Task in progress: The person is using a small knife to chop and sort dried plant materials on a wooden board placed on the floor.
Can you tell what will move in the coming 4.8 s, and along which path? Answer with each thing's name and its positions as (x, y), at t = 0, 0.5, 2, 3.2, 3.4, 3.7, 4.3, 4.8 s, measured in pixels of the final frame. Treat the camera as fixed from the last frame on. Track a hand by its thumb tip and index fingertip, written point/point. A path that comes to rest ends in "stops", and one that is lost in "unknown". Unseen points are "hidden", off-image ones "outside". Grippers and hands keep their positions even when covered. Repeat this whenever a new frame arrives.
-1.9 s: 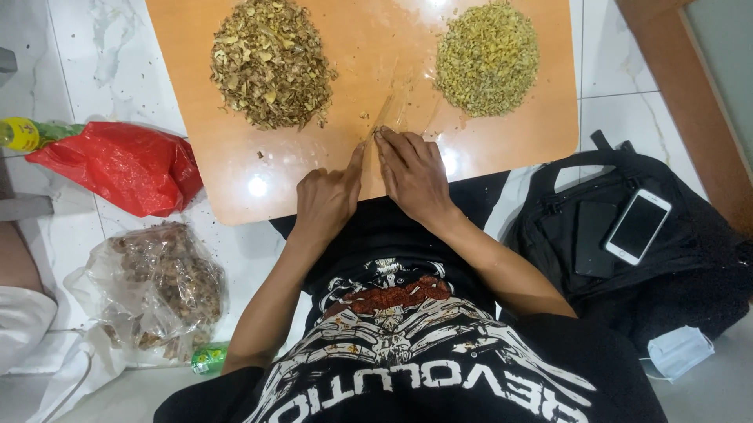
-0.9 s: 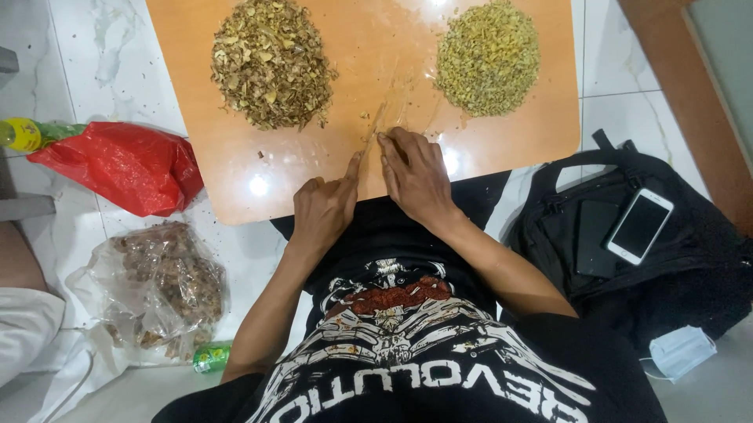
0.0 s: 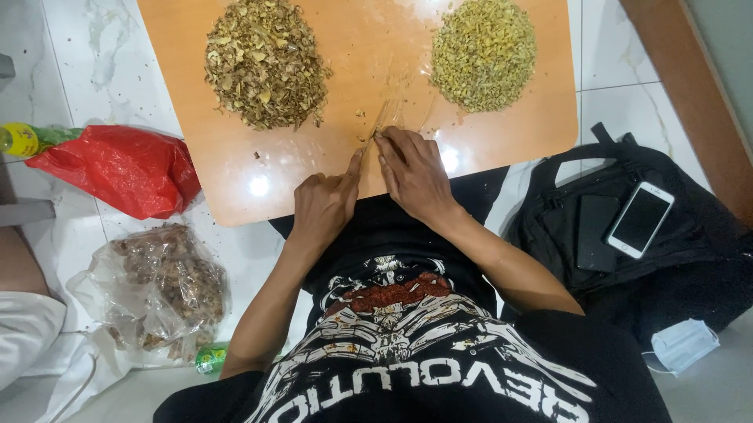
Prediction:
small knife with yellow handle: (367, 141) (367, 141) (182, 95) outside outside outside outside (143, 50)
pile of coarse brown dried plant slices: (266, 63) (266, 63) (198, 49) (221, 40) (224, 39) (228, 42) (232, 44) (220, 18)
left hand: (351, 178)/(361, 152) (350, 177)/(361, 153) (207, 102)/(178, 97) (198, 51)/(172, 26) (215, 41)/outside outside outside/(194, 8) (140, 46)/outside
right hand: (381, 152)/(374, 133) (384, 154)/(376, 134) (273, 113)/(252, 53) (339, 85)/(325, 73) (342, 89)/(332, 75) (326, 84)/(329, 64) outside (232, 2)/outside

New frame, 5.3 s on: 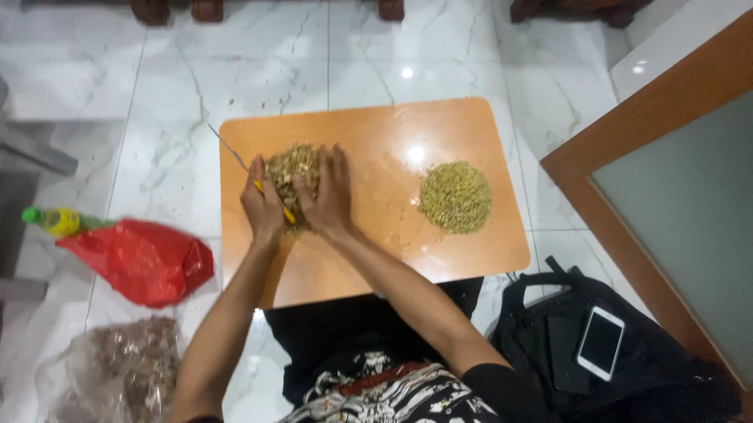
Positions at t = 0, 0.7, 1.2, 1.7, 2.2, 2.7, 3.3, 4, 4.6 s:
small knife with yellow handle: (252, 175) (262, 143) (253, 222) (233, 196) (255, 155) (245, 183) (215, 175) (203, 185) (285, 228)
left hand: (265, 181)/(258, 155) (274, 162)/(299, 138) (274, 218)/(241, 201) (246, 189)/(234, 170) (274, 165)/(285, 142) (263, 182)/(265, 159) (233, 173)/(244, 146) (223, 184)/(232, 151) (314, 253)/(319, 257)
right hand: (295, 177)/(323, 145) (268, 230)/(294, 154) (301, 151)/(291, 134) (339, 126)/(318, 117) (299, 173)/(304, 150) (307, 157)/(295, 143) (283, 226)/(327, 153) (265, 232)/(273, 167) (298, 184)/(309, 149)

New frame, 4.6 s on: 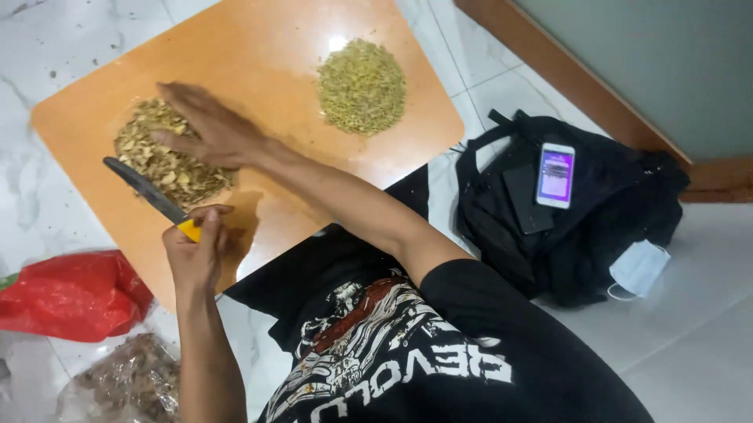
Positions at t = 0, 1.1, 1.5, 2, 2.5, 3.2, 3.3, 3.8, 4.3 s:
small knife with yellow handle: (159, 201) (86, 180) (90, 173) (11, 150) (52, 155) (26, 171) (23, 179) (22, 217) (30, 215)
pile of coarse brown dried plant slices: (168, 153) (171, 147) (187, 154) (179, 155) (180, 156) (158, 157) (159, 157) (175, 144) (176, 146)
left hand: (214, 213)/(225, 213) (121, 180)/(90, 144) (119, 170)/(108, 142) (62, 155)/(105, 118) (91, 136)/(103, 113) (56, 160)/(74, 122) (51, 174)/(73, 128) (46, 205)/(47, 152) (62, 199)/(65, 151)
right hand: (161, 137)/(155, 84) (161, 172)/(171, 103) (157, 127)/(157, 76) (157, 128)/(144, 115) (164, 115)/(141, 87) (174, 179)/(151, 84) (184, 221)/(136, 124) (152, 197)/(167, 186) (150, 190)/(159, 191)

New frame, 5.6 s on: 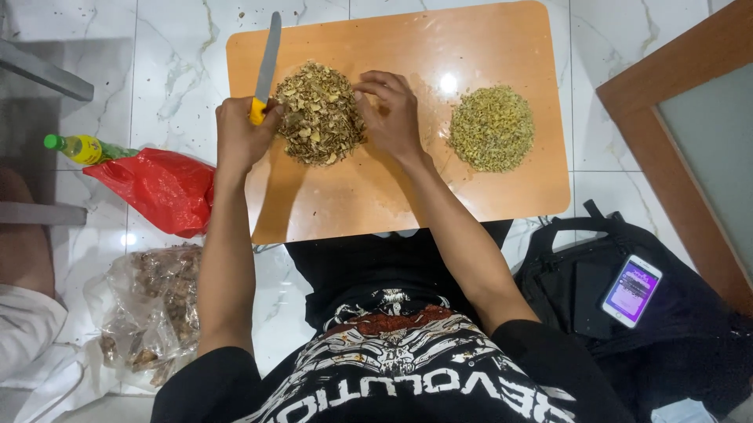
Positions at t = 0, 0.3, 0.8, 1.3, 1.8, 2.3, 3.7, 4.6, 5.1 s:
small knife with yellow handle: (266, 75) (274, 68) (257, 57) (263, 61) (323, 120) (276, 90) (353, 187) (369, 192) (375, 192)
small dried plant slice: hidden hidden (309, 89) (379, 96) (380, 99) (371, 118) (380, 164) (388, 165) (389, 166)
left hand: (277, 112)/(277, 109) (294, 112)/(292, 106) (285, 94)/(284, 92) (287, 101)/(284, 95) (314, 151)/(310, 137) (311, 124)/(310, 123) (346, 213)/(348, 184) (353, 226)/(364, 192) (358, 223)/(371, 192)
right hand: (356, 98)/(354, 91) (307, 108)/(296, 84) (312, 96)/(304, 79) (378, 102)/(378, 88) (378, 106)/(380, 99) (371, 123)/(375, 117) (385, 171)/(383, 164) (391, 170)/(389, 169) (391, 171)/(389, 169)

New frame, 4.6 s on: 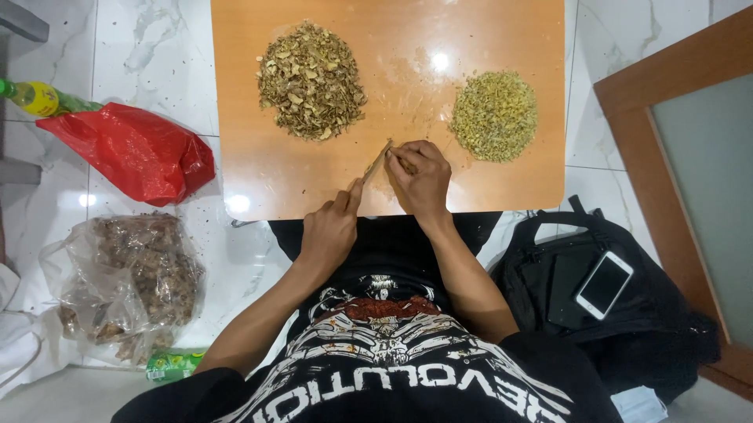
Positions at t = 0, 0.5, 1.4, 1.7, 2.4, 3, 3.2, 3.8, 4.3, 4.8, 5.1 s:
small knife with yellow handle: (366, 176) (371, 176) (380, 163) (374, 177) (380, 171) (381, 163) (376, 170) (371, 172) (384, 166) (382, 169) (357, 166)
small dried plant slice: (389, 149) (391, 151) (393, 153) (396, 152) (396, 154) (398, 138) (400, 133) (389, 150) stops
left hand: (346, 211)/(361, 176) (351, 208)/(367, 176) (362, 189)/(375, 166) (357, 199)/(370, 179) (364, 197)/(377, 175) (369, 188)/(377, 166) (365, 196)/(371, 175) (362, 196)/(367, 176) (372, 191)/(380, 168) (373, 189)/(381, 170) (358, 185)/(360, 194)
right hand: (393, 156)/(391, 154) (393, 157)/(391, 155) (395, 159)/(394, 157) (396, 159)/(396, 155) (397, 158)/(397, 158) (401, 145)/(399, 142) (406, 144)/(402, 140) (394, 160)/(391, 154) (400, 158)/(398, 156) (400, 158)/(401, 158) (380, 147)/(377, 129)

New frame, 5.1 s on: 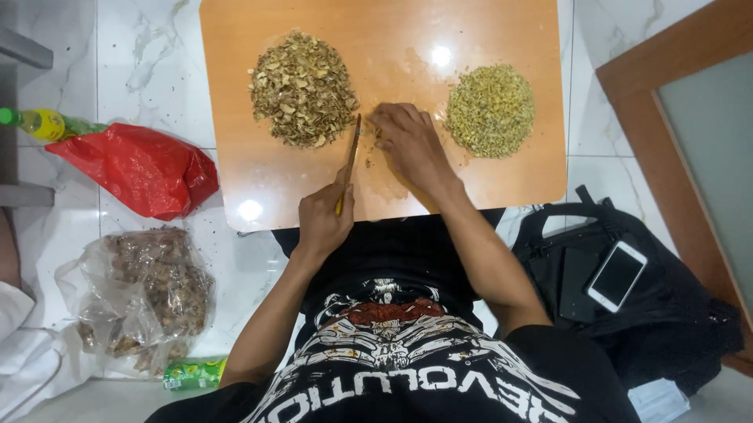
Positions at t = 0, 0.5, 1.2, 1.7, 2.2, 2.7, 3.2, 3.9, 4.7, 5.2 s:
small knife with yellow handle: (349, 165) (362, 165) (376, 162) (379, 158) (382, 168) (314, 151) (263, 122) (263, 118) (321, 138) (305, 155)
pile of coarse brown dried plant slices: (304, 90) (304, 90) (304, 90) (304, 90) (304, 90) (304, 90) (291, 79) (300, 76) (307, 85) (313, 87)
left hand: (351, 183)/(354, 193) (355, 192)/(360, 170) (369, 188)/(374, 163) (373, 185)/(375, 167) (373, 193)/(362, 195) (314, 163)/(319, 146) (258, 147)/(250, 134) (238, 153)/(244, 134) (296, 153)/(299, 151) (297, 162)/(294, 154)
right hand: (373, 143)/(369, 125) (384, 155)/(384, 150) (392, 155)/(389, 155) (394, 156)/(391, 155) (429, 126)/(420, 116) (394, 136)/(382, 119) (286, 147)/(279, 68) (297, 128)/(297, 46) (364, 55)/(359, 31) (324, 84)/(330, 41)

